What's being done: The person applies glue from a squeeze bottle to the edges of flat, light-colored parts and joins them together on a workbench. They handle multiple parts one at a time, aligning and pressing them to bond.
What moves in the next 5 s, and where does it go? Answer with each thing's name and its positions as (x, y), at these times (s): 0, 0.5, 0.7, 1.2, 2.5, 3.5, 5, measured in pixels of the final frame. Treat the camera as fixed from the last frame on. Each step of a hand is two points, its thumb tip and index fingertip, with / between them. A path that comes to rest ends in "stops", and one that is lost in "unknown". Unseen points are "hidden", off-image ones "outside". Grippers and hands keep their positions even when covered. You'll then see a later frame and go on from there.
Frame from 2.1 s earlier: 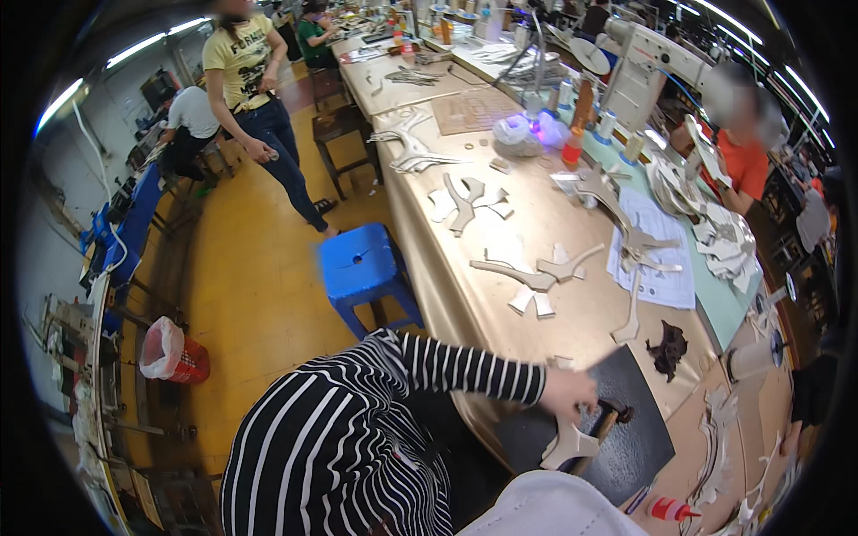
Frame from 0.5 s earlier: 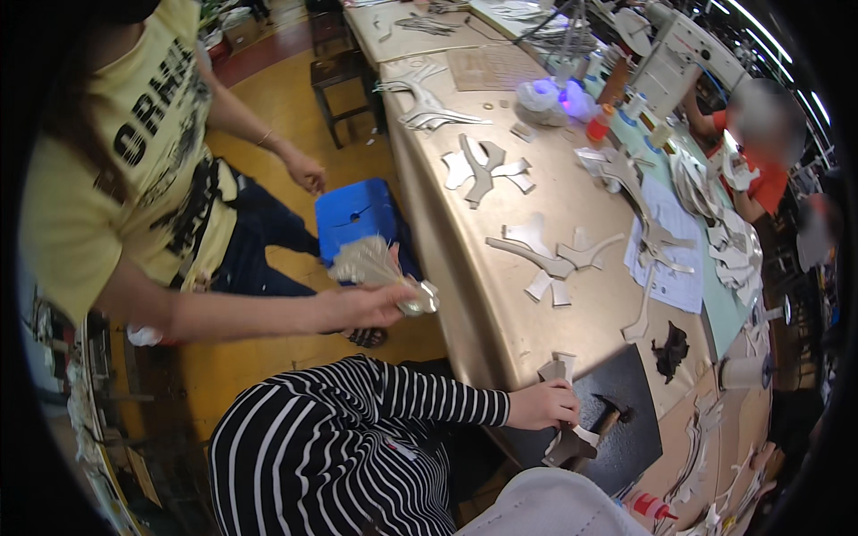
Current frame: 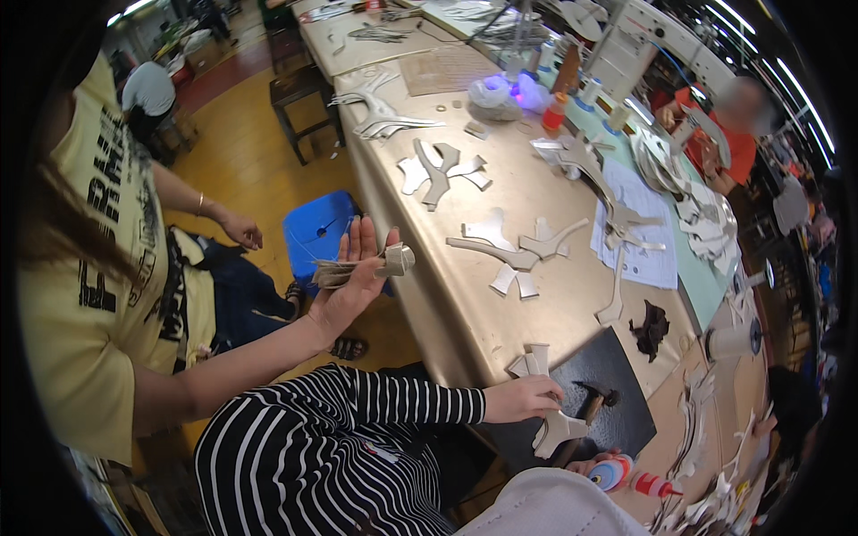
squeeze glue bottle with blue cap and red label: (610, 473) (607, 475) (609, 475) (610, 474) outside outside outside
beige curved leather piece with wide tab: (559, 427) (558, 428) (557, 430) (557, 428) (573, 429) (567, 453) (571, 442)
left hand: (543, 417)/(556, 410) (543, 415)/(558, 406) (544, 416)/(554, 409) (542, 417)/(552, 415) (559, 437)/(576, 413) (551, 463)/(543, 460) (555, 457)/(554, 453)
right hand: (625, 481)/(618, 451) (624, 481)/(618, 452) (625, 480)/(618, 451) (626, 478)/(621, 447) outside outside outside

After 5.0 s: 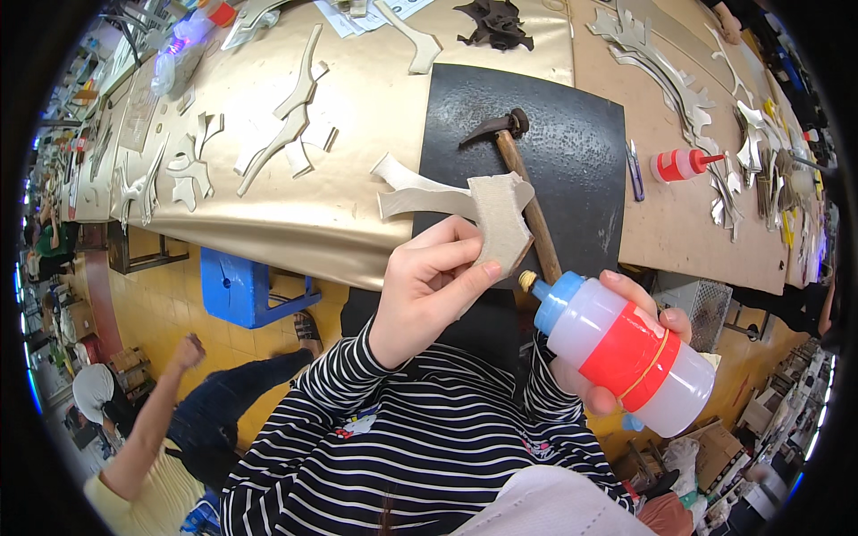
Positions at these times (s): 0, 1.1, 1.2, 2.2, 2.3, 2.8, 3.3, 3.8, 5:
squeeze glue bottle with blue cap and red label: (622, 352) (629, 349) (632, 351) (582, 284) (578, 286) (560, 289) (546, 289) (661, 288) (658, 311)
beige curved leather piece with wide tab: (500, 230) (493, 242) (493, 241) (479, 218) (474, 214) (462, 210) (447, 195) (400, 38) (412, 31)
long Y-shaped cream leather piece: (440, 201) (440, 201) (440, 201) (440, 201) (440, 201) (440, 201) (440, 201) (440, 201) (490, 245)
left hand: (496, 269)/(496, 260) (490, 277)/(498, 265) (490, 277)/(498, 265) (481, 242)/(481, 234) (477, 238)/(477, 231) (465, 229)/(460, 232) (455, 215)/(446, 216) (404, 43)/(411, 41) (458, 230)/(466, 222)
right hand: (555, 420)/(673, 332) (550, 420)/(671, 322) (552, 422)/(671, 322) (653, 272)/(560, 260) (651, 274)/(555, 261) (634, 283)/(531, 270) (620, 283)/(520, 274) (693, 293)/(668, 256) (700, 316)/(651, 285)

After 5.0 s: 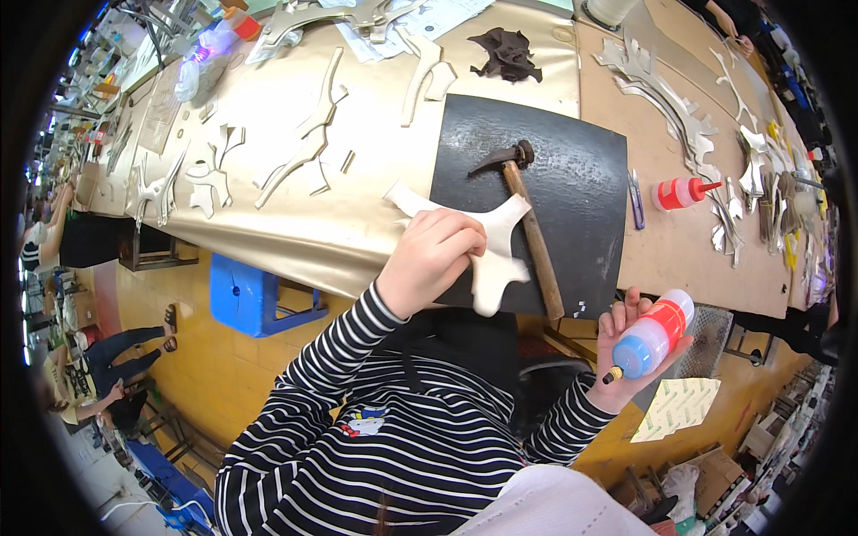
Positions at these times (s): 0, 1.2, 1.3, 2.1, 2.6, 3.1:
squeeze glue bottle with blue cap and red label: (653, 335) (643, 369) (635, 370) (650, 371) (637, 364) (628, 366)
long Y-shaped cream leather piece: (491, 268) (470, 252) (475, 249) (482, 243) (482, 249) (473, 248)
left hand: (464, 254)/(472, 246) (508, 298)/(493, 232) (511, 299)/(495, 221) (510, 302)/(500, 229) (507, 317)/(498, 235) (502, 316)/(514, 275)
right hand: (694, 339)/(646, 309) (651, 413)/(671, 327) (630, 424)/(669, 333) (647, 419)/(692, 347) (635, 431)/(694, 354) (607, 436)/(679, 342)

